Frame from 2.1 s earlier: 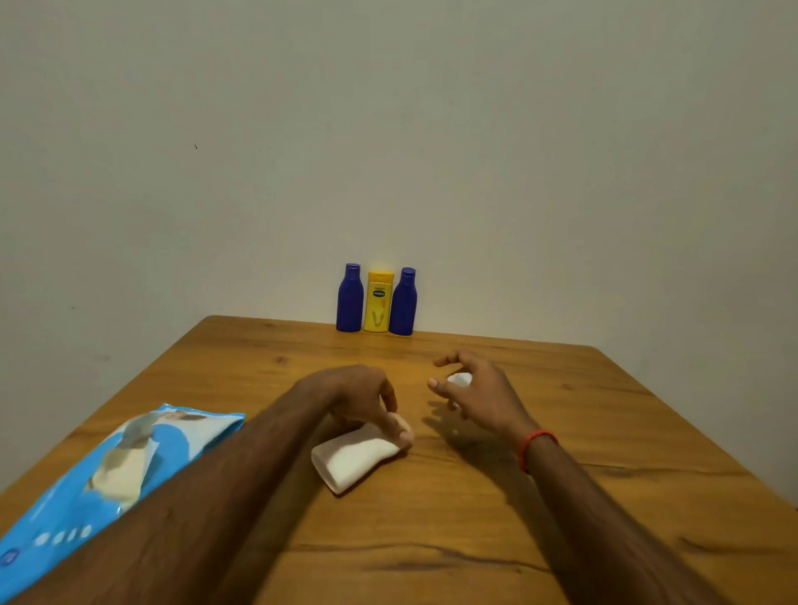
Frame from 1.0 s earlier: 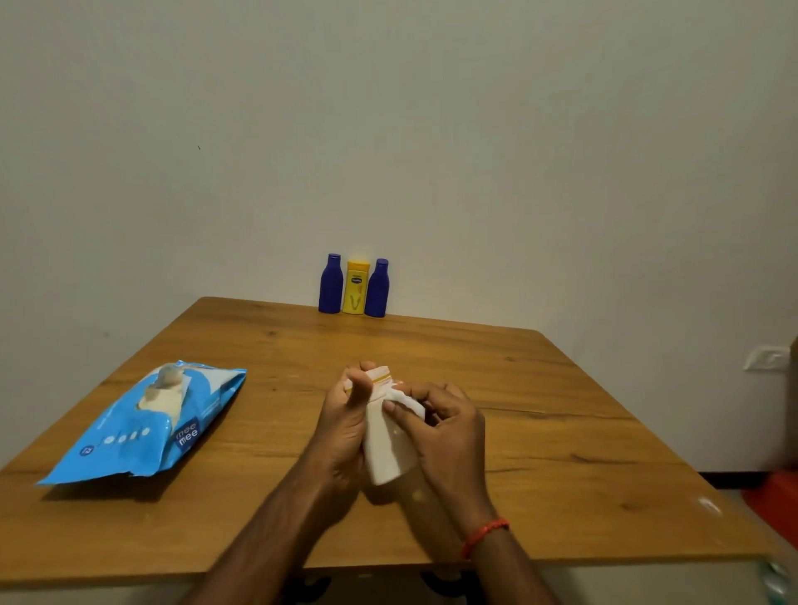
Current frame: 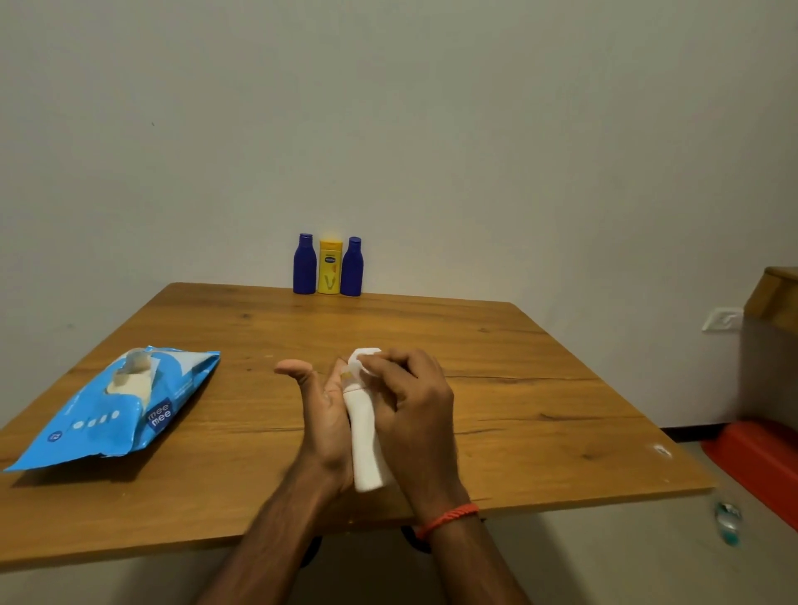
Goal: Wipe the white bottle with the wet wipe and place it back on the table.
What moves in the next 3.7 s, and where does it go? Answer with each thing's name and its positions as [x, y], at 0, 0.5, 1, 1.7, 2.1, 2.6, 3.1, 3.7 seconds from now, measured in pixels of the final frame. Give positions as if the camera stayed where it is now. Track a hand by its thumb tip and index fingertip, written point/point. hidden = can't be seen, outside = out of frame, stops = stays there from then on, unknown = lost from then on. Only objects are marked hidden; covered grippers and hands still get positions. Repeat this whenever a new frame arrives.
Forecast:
white plastic bottle: [364, 430] [366, 430] [374, 423] [386, 438] [369, 412] [369, 432] [361, 421] [373, 412]
white wet wipe: [363, 362] [372, 407] [368, 380] [389, 363] [364, 466] [379, 356] [393, 419] [396, 426]
left hand: [288, 358]/[380, 350] [296, 374]/[370, 333] [384, 408]/[367, 322] [382, 400]/[393, 329] [305, 348]/[379, 340] [333, 347]/[405, 357] [313, 336]/[372, 349] [341, 351]/[381, 351]
right hand: [372, 379]/[367, 355] [379, 426]/[370, 408] [386, 393]/[371, 370] [419, 393]/[396, 357] [381, 481]/[363, 466] [377, 394]/[370, 352] [404, 434]/[389, 412] [397, 468]/[400, 430]

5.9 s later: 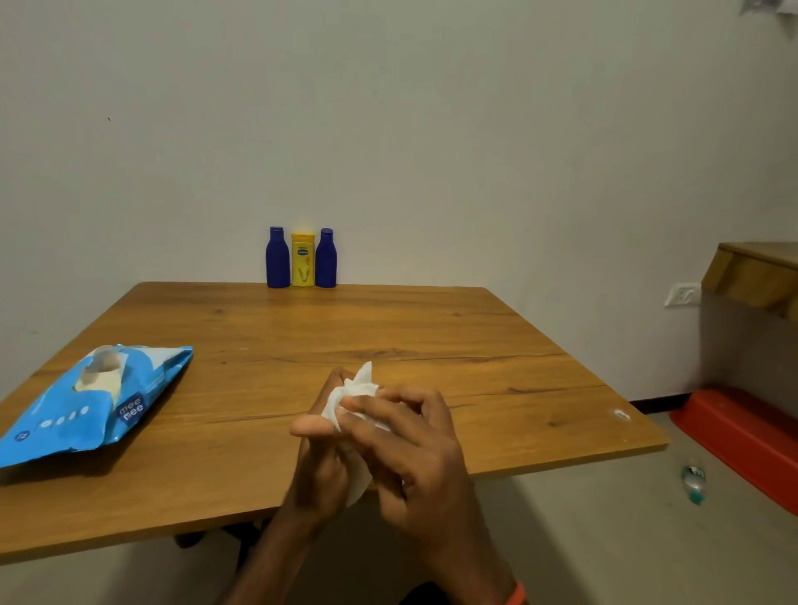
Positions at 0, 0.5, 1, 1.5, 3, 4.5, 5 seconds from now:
white plastic bottle: hidden [355, 461] [368, 468] [366, 471] [347, 447] [388, 409] [379, 364]
white wet wipe: hidden [364, 404] [367, 408] [385, 414] [338, 440] [431, 432] [418, 376]

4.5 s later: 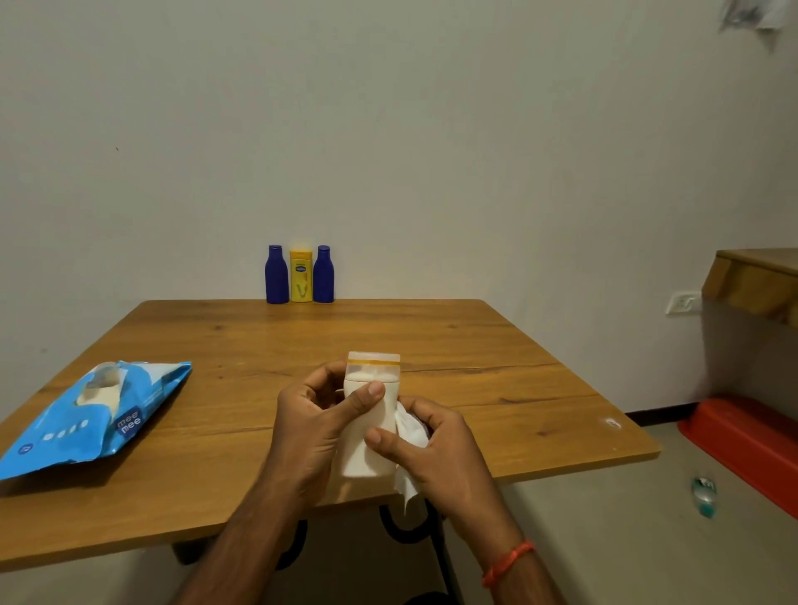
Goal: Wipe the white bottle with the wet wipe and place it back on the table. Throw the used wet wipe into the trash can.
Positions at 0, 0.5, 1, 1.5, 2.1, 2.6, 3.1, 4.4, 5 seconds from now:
white plastic bottle: [370, 418] [364, 374] [367, 317] [355, 304] [352, 286] [351, 282] stops
white wet wipe: [410, 439] [401, 385] [391, 321] [369, 308] [364, 291] [364, 289] [370, 308] [169, 397] outside
left hand: [379, 394]/[368, 372] [362, 355]/[356, 326] [358, 321]/[352, 304] [348, 308]/[345, 298] [357, 302]/[345, 286] [355, 299]/[343, 284] [365, 297]/[356, 281] [163, 404]/[156, 370] outside
right hand: [369, 433]/[375, 407] [360, 389]/[369, 359] [362, 318]/[375, 302] [352, 307]/[361, 297] [352, 292]/[359, 284] [352, 292]/[361, 281] [355, 276]/[355, 282] [178, 399]/[165, 378] outside

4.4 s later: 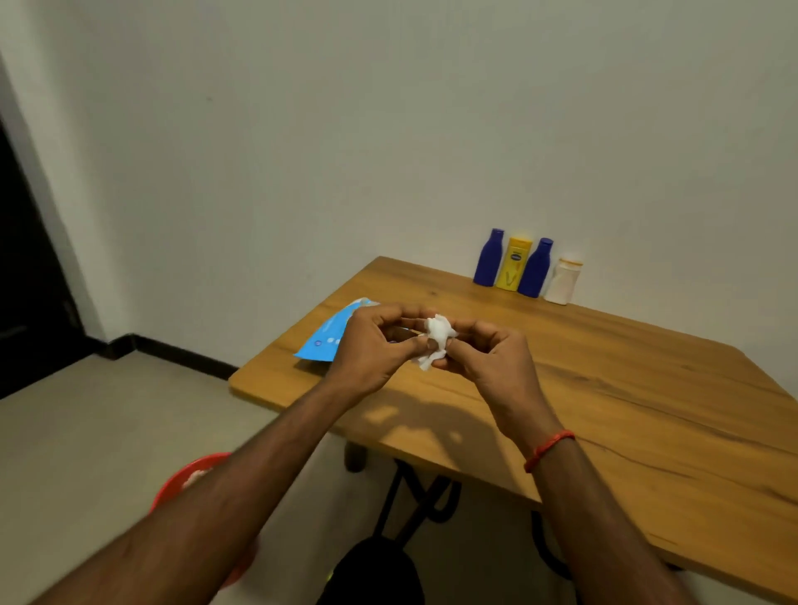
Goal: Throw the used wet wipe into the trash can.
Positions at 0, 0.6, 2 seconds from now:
white wet wipe: [436, 338] [253, 397] [194, 440]
left hand: [430, 342]/[431, 313] [254, 397]/[252, 378] [166, 440]/[166, 430]
right hand: [445, 343]/[439, 322] [255, 398]/[256, 378] [206, 440]/[209, 425]

